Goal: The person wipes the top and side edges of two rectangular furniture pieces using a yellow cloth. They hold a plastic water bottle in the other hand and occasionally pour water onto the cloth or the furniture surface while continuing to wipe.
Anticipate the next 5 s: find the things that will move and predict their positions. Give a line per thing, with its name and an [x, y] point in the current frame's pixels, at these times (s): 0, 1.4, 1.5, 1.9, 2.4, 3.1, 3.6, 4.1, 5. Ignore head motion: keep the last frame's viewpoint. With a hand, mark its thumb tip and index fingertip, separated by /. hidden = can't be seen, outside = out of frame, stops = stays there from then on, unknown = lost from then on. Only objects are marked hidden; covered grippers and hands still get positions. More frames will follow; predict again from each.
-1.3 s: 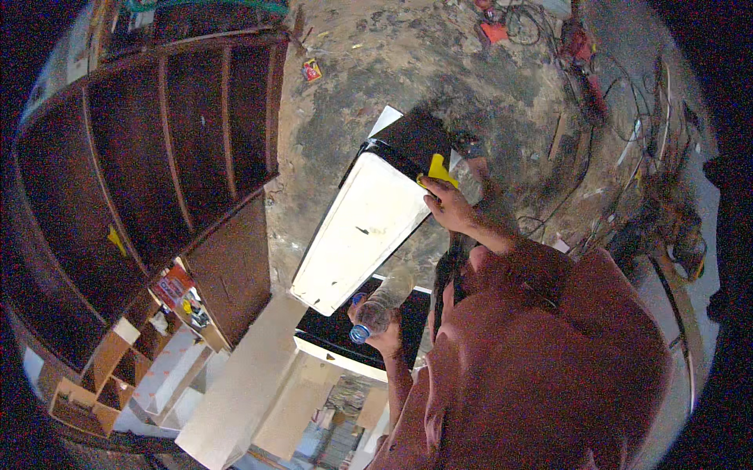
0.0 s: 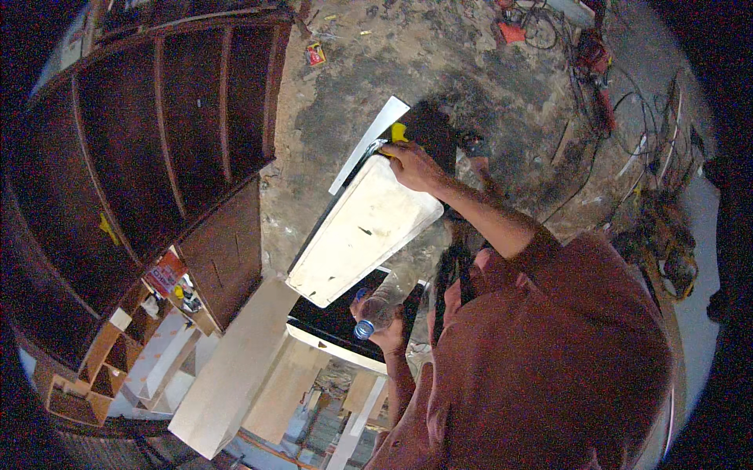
yellow cloth: [398, 134] hidden hidden [494, 177] [412, 243] [363, 274] [365, 279] [376, 331] [429, 343]
clear plastic water bottle: [381, 305] [402, 323] [404, 323] [418, 336] [452, 354] [409, 376] [410, 379] [409, 385] [362, 373]
left hand: [397, 306]/[363, 299] [415, 318]/[391, 320] [415, 318]/[392, 321] [423, 332]/[408, 335] [450, 347]/[449, 355] [402, 368]/[405, 376] [404, 373]/[407, 379] [410, 381]/[408, 386] [367, 373]/[356, 371]
right hand: [401, 167]/[391, 155] [524, 170]/[521, 166] [526, 167]/[523, 163] [481, 176]/[478, 170] [397, 244]/[394, 237] [354, 278]/[354, 273] [360, 281]/[360, 278] [364, 329]/[365, 326] [426, 341]/[427, 337]

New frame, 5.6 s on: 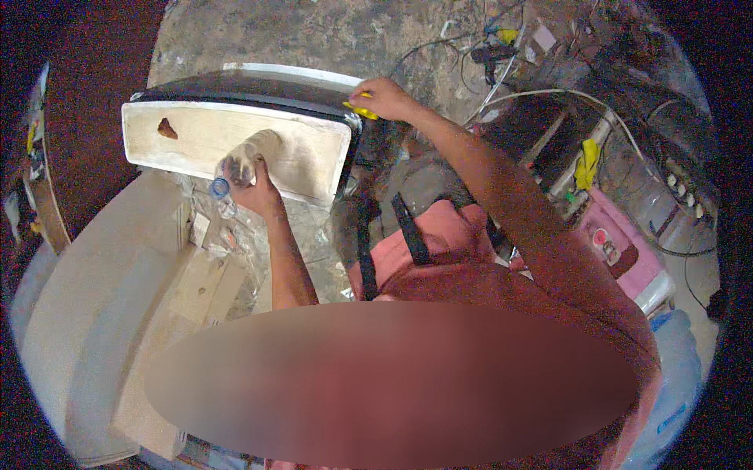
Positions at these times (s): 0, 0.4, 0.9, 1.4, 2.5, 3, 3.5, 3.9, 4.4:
yellow cloth: [364, 110] [346, 105] [358, 111] [371, 117] [368, 161] [368, 132] [370, 133] [351, 124] [358, 164]
clear plastic water bottle: [241, 163] [238, 171] [236, 178] [232, 182] [231, 182] [227, 183] stops
left hand: [260, 157]/[233, 157] [273, 144]/[242, 151] [269, 148]/[243, 155] [267, 151]/[242, 156] [269, 148]/[243, 154] [263, 151]/[241, 157] stops
right hand: [350, 103]/[352, 98] [337, 113]/[339, 106] [347, 118]/[351, 111] [358, 124]/[364, 118] [367, 156]/[367, 152] [381, 124]/[375, 124] [363, 132]/[364, 123] [354, 129]/[346, 118] [354, 158]/[355, 148]

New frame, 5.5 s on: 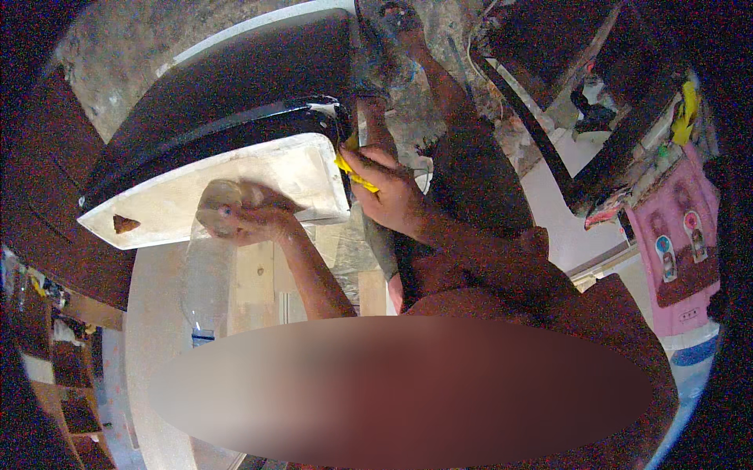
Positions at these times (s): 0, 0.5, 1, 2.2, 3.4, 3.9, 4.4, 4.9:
yellow cloth: [354, 170] [338, 143] [346, 132] [326, 87] [380, 111] [378, 136] [498, 78] [482, 194]
clear plastic water bottle: [212, 261] [210, 263] [212, 265] [227, 268] [227, 267] [222, 263] [227, 207] [345, 258]
left hand: [230, 199]/[207, 215] [234, 192]/[207, 216] [233, 194]/[209, 223] [236, 200]/[217, 214] [234, 203]/[219, 217] [239, 189]/[212, 216] [245, 167]/[216, 181] [375, 264]/[348, 247]
right hand: [352, 160]/[335, 130] [358, 153]/[332, 127] [361, 138]/[333, 122] [313, 98]/[308, 90] [376, 111]/[378, 100] [364, 138]/[369, 124] [491, 73]/[494, 60] [529, 213]/[533, 201]

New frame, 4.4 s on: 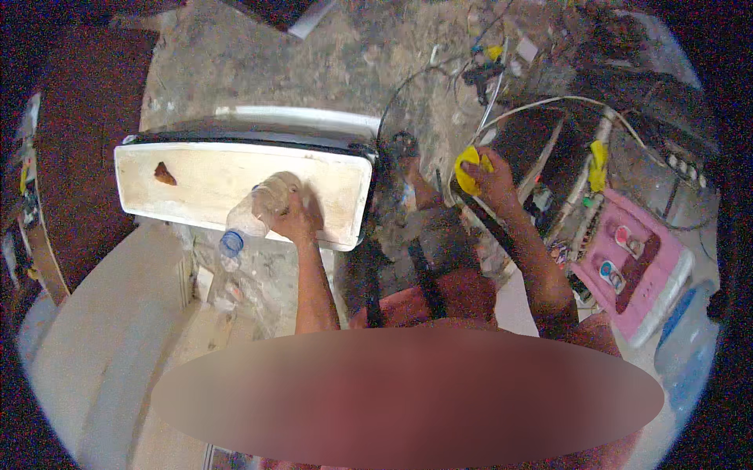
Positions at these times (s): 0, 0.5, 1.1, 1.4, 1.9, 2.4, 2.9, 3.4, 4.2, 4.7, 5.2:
yellow cloth: [471, 168] [458, 226] [494, 283] [509, 261] [489, 282] [533, 336] [529, 325] [505, 295] [509, 315] [483, 262] [420, 207]
clear plastic water bottle: [258, 211] [350, 266] [469, 306] [492, 313] [487, 311] [480, 289] [472, 280] [457, 289] [456, 273] [404, 265] [225, 158]
left hand: [290, 185]/[257, 189] [370, 282]/[359, 250] [469, 334]/[481, 297] [479, 340]/[504, 306] [461, 343]/[484, 297] [442, 316]/[450, 276] [419, 301]/[423, 257] [391, 290]/[407, 271] [402, 279]/[418, 245] [416, 283]/[405, 248] [273, 153]/[238, 144]
right hand: [467, 164]/[469, 157] [490, 239]/[492, 232] [501, 269]/[490, 251] [505, 292]/[508, 261] [503, 279]/[503, 276] [556, 334]/[557, 320] [539, 324]/[552, 311] [516, 294]/[522, 275] [520, 310]/[522, 293] [494, 247]/[488, 237] [421, 198]/[419, 193]

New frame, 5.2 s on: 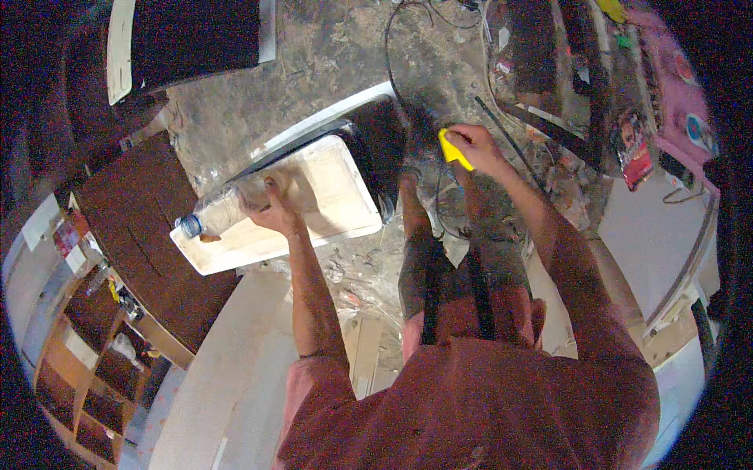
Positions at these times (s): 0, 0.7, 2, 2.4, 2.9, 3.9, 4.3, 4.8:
yellow cloth: [453, 149] [382, 159] [388, 184] [383, 151] [385, 200] [375, 165] [344, 135] [358, 140]
clear plastic water bottle: [233, 206] [231, 224] stops
right hand: [447, 139]/[446, 136] [372, 160]/[367, 150] [374, 170]/[370, 162] [382, 149]/[378, 140] [390, 199]/[381, 187] [383, 171]/[375, 158] [365, 164]/[352, 142] [372, 166]/[358, 147]

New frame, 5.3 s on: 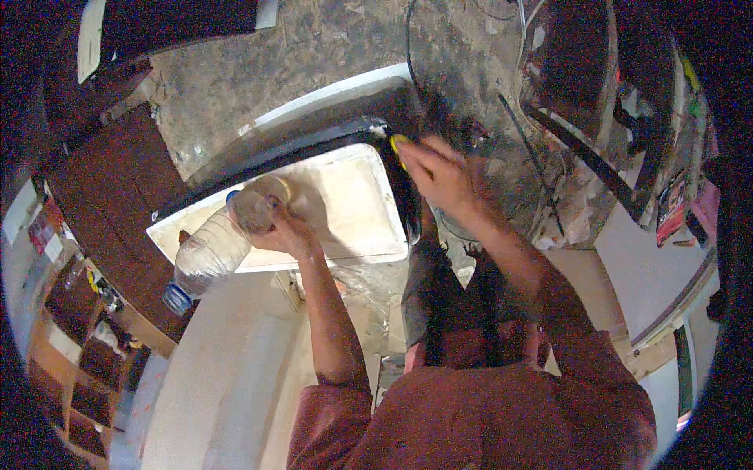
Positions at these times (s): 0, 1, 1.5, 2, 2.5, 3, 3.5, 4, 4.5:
yellow cloth: [398, 146] [370, 113] [365, 114] [363, 113] [387, 108] [408, 114] [404, 171] [408, 165] [411, 184]
right hand: [400, 156]/[394, 140] [369, 122]/[371, 113] [366, 122]/[366, 116] [365, 126]/[363, 112] [377, 118]/[377, 105] [396, 125]/[394, 107] [406, 163]/[393, 146] [412, 166]/[397, 150] [415, 186]/[400, 171]

